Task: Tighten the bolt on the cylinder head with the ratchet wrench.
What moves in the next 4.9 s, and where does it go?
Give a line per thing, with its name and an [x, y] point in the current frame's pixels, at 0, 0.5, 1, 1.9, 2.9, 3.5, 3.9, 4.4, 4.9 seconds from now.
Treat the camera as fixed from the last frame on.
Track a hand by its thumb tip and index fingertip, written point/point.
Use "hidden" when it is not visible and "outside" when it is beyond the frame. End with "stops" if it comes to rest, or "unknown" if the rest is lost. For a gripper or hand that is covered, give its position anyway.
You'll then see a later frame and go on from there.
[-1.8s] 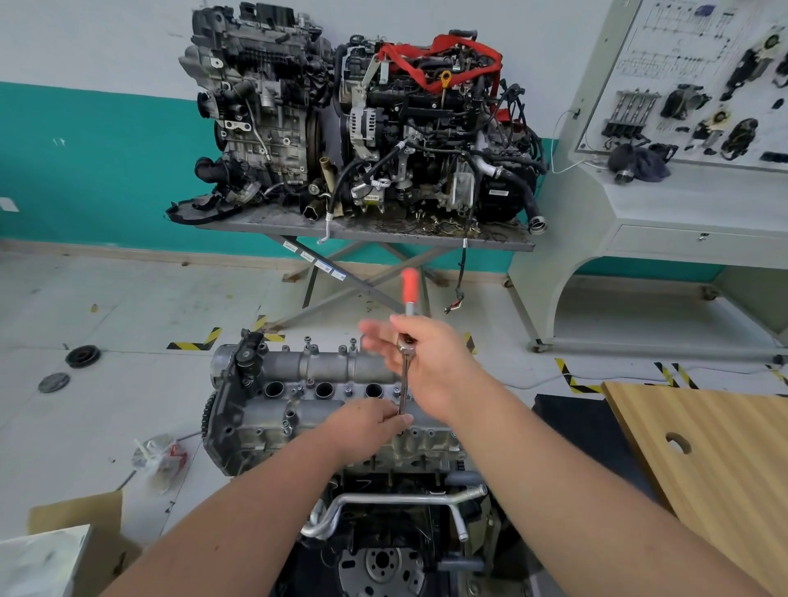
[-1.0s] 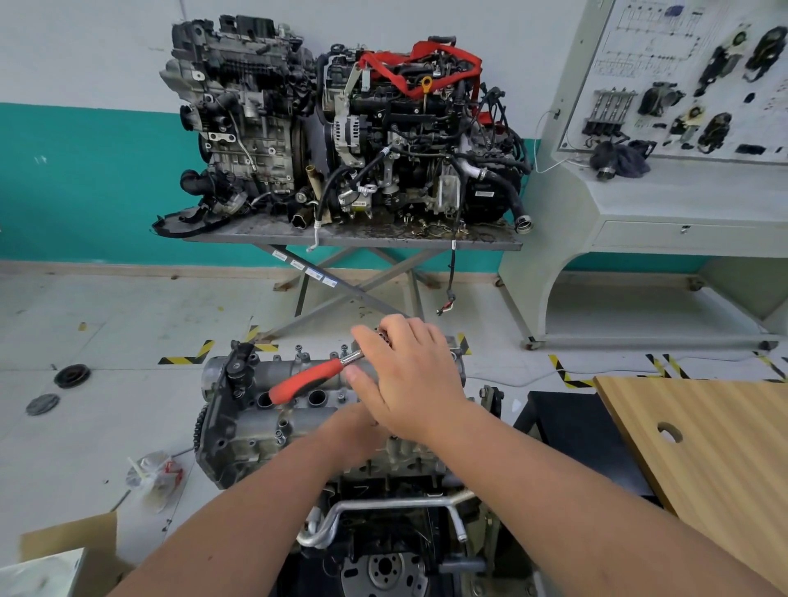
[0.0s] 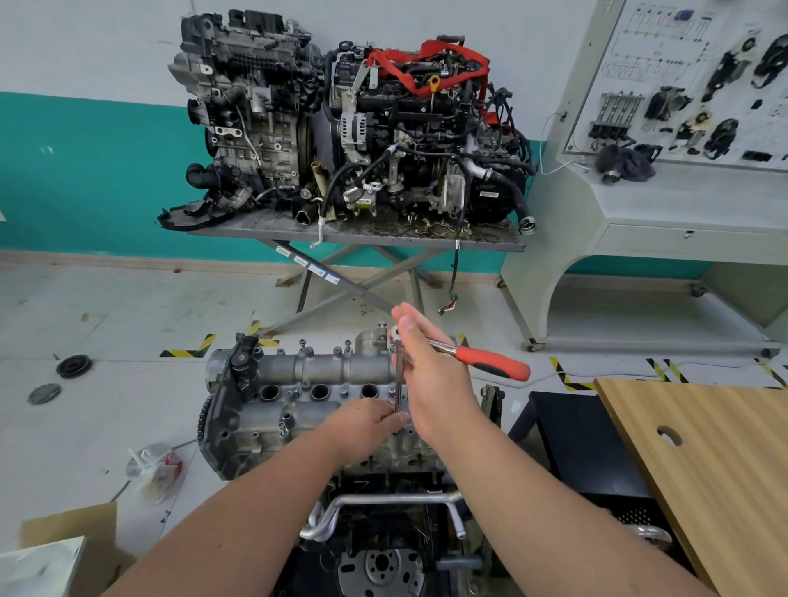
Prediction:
red-handled ratchet wrench with extension: [454, 352] [365, 360] [373, 310] [358, 351] [452, 336] [353, 334] [397, 311] [415, 379] [361, 320]
left hand: [403, 414]/[385, 435] [405, 413]/[387, 433] [408, 411]/[396, 429] [401, 412]/[393, 430] [391, 390]/[400, 407] [400, 432]/[399, 423] [406, 414]/[391, 435] [394, 420]/[389, 436] [401, 414]/[388, 435]
right hand: [399, 323]/[397, 306] [396, 344]/[386, 331] [389, 318]/[397, 337] [377, 340]/[392, 334] [411, 312]/[401, 304] [368, 333]/[389, 333] [385, 326]/[378, 332] [385, 342]/[375, 322] [373, 323]/[397, 334]

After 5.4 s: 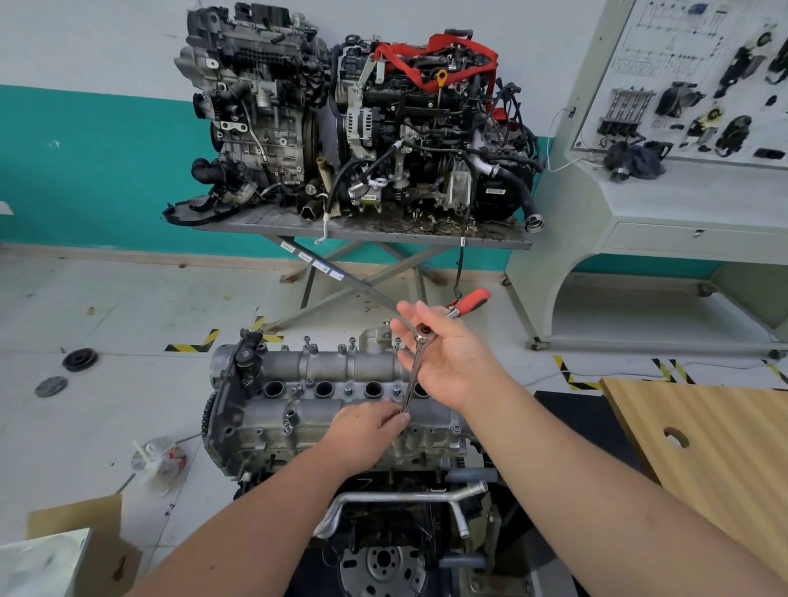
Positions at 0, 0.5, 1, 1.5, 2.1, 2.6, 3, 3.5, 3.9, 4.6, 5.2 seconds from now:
red-handled ratchet wrench with extension: [448, 315] [437, 376] [363, 351] [369, 318] [420, 379] [340, 361] [368, 316] [462, 342] [391, 373] [407, 308] [392, 387]
left hand: [408, 412]/[395, 434] [393, 423]/[392, 439] [403, 413]/[395, 434] [406, 415]/[389, 437] [399, 418]/[393, 439] [403, 410]/[397, 421] [407, 410]/[395, 434] [406, 407]/[400, 427] [404, 404]/[401, 426] [404, 405]/[401, 411] [385, 414]/[394, 425]
right hand: [408, 307]/[422, 313] [392, 346]/[382, 333] [383, 336]/[395, 340] [377, 332]/[373, 344] [388, 343]/[378, 331] [351, 358]/[370, 342] [375, 330]/[372, 352] [411, 318]/[415, 311] [396, 345]/[388, 337] [393, 324]/[386, 327] [381, 360]/[366, 337]

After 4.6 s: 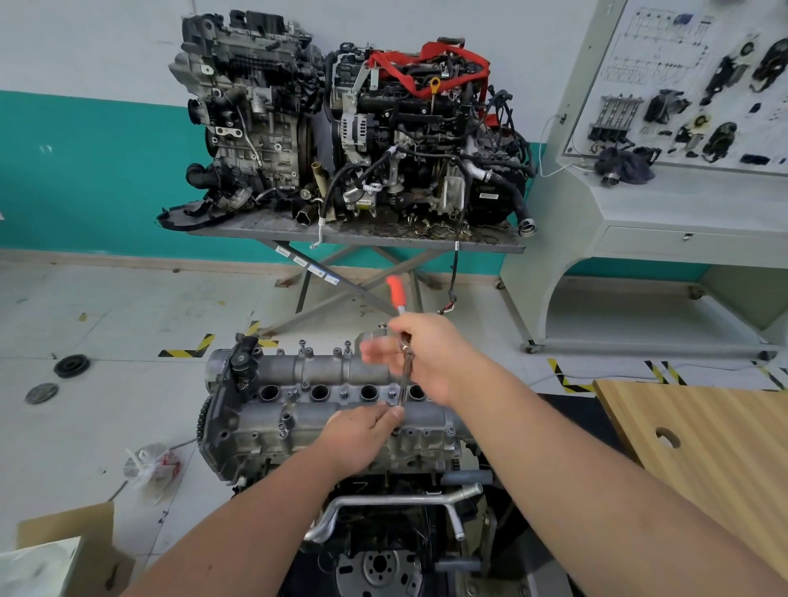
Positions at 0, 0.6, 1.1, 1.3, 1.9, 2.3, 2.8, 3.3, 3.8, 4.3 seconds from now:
red-handled ratchet wrench with extension: [401, 311] [387, 389] [342, 341] [363, 318] [462, 346] [385, 373] [355, 330] [462, 334] [357, 365] [346, 343]
left hand: [399, 407]/[396, 414] [381, 417]/[390, 427] [396, 403]/[392, 426] [400, 404]/[401, 418] [397, 400]/[397, 405] [394, 402]/[390, 422] [398, 396]/[398, 420] [400, 398]/[396, 415] [390, 405]/[385, 427] [399, 397]/[393, 423]
right hand: [388, 327]/[381, 330] [376, 362]/[362, 339] [359, 331]/[376, 329] [382, 319]/[389, 344] [416, 315]/[417, 302] [381, 339]/[389, 338] [358, 330]/[388, 340] [420, 313]/[422, 316] [383, 353]/[372, 338] [372, 338]/[395, 343]

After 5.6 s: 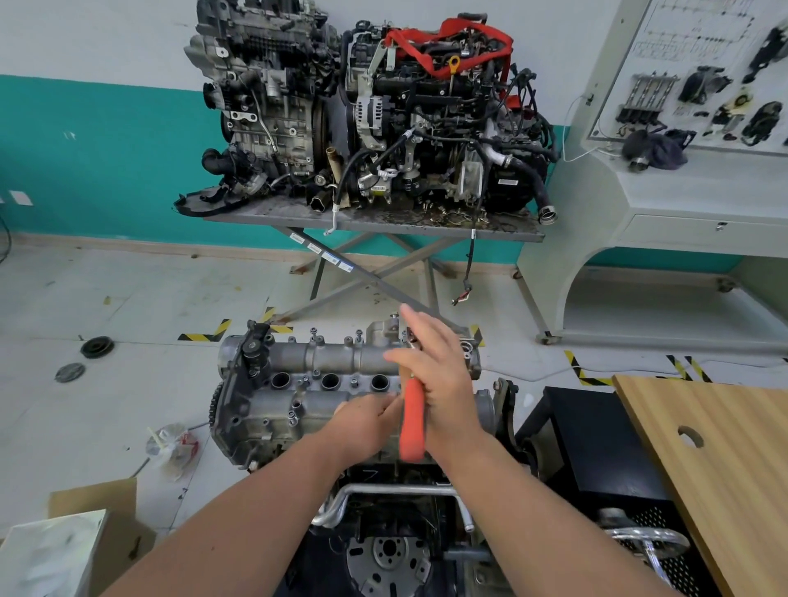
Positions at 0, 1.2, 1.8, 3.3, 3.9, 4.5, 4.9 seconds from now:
red-handled ratchet wrench with extension: [414, 384] [362, 331] [466, 321] [437, 305] [438, 307] [444, 309] [435, 303]
left hand: [406, 402]/[397, 423] [411, 391]/[401, 397] [413, 398]/[405, 419] [409, 397]/[408, 402] [408, 398]/[407, 416] [411, 407]/[402, 430] [345, 434]/[348, 408]
right hand: [392, 356]/[381, 333] [370, 350]/[390, 361] [442, 309]/[444, 318] [401, 306]/[393, 311] [408, 306]/[404, 316] [416, 307]/[415, 317] [410, 325]/[411, 317]

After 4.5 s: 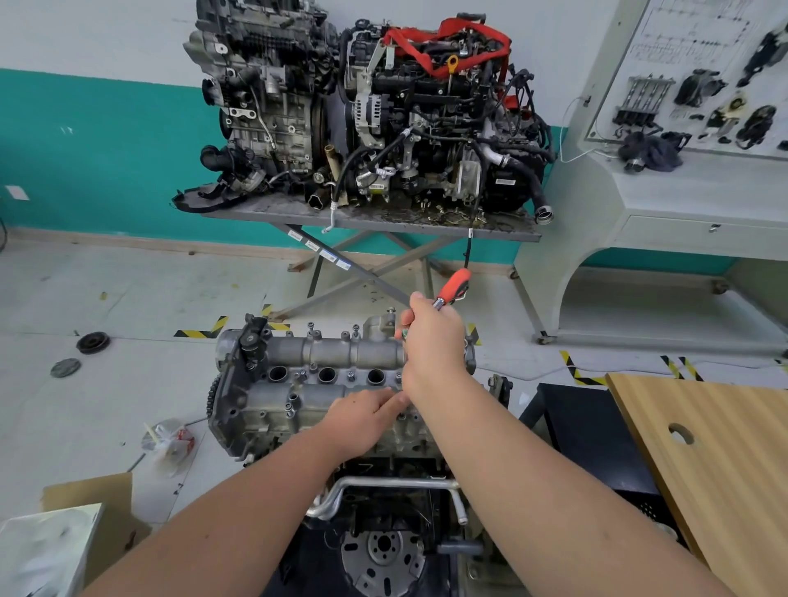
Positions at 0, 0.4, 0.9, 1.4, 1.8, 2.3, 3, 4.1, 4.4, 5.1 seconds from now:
red-handled ratchet wrench with extension: [440, 303] [430, 297] [414, 275] [370, 280] [367, 282] [337, 279] [295, 290] [297, 346] [304, 295] [393, 330]
left hand: [406, 399]/[397, 422] [341, 426]/[344, 401] [339, 421]/[341, 401] [344, 410]/[340, 406] [345, 407]/[338, 406] [347, 407]/[338, 408] [349, 407]/[340, 406] [349, 404]/[350, 401] [353, 403]/[330, 415] [349, 404]/[342, 414]
right hand: [412, 301]/[411, 310] [406, 317]/[407, 310] [392, 297]/[398, 291] [346, 303]/[347, 293] [341, 304]/[342, 296] [317, 302]/[318, 295] [298, 313]/[288, 306] [314, 324]/[322, 319] [313, 291]/[330, 307] [333, 295]/[327, 275]

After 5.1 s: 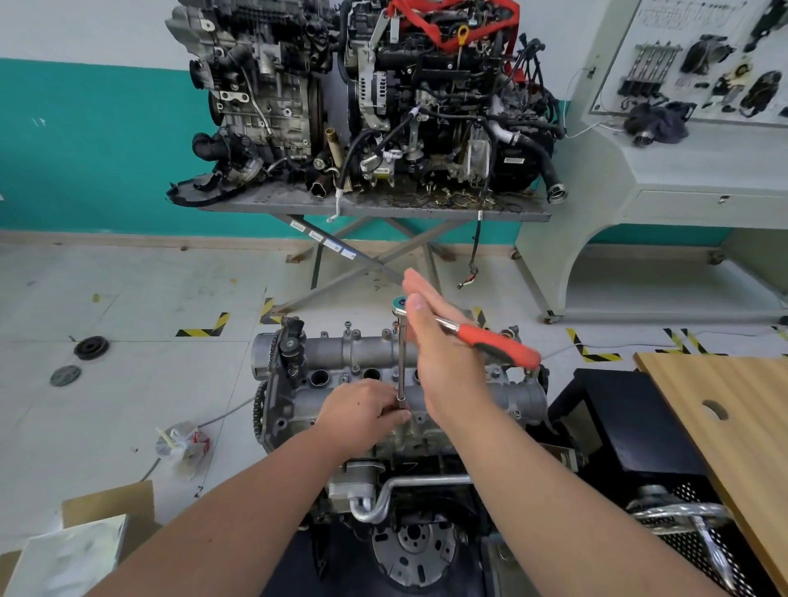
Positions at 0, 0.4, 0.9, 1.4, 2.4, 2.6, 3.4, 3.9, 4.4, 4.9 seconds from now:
red-handled ratchet wrench with extension: [458, 330] [346, 317] [391, 289] [383, 378] [461, 327] [414, 371] [399, 288] [445, 356] [354, 328] [463, 311]
left hand: [406, 409]/[398, 418] [407, 409]/[403, 414] [408, 410]/[403, 415] [388, 397]/[389, 394] [404, 409]/[397, 418] [393, 405]/[390, 407] [405, 410]/[401, 410] stops
right hand: [405, 299]/[396, 276] [354, 321]/[379, 304] [373, 303]/[381, 302] [374, 338]/[362, 324] [401, 307]/[396, 299] [387, 333]/[377, 317] [390, 309]/[388, 314] [400, 323]/[393, 307] [378, 321]/[379, 299] [407, 307]/[425, 310]

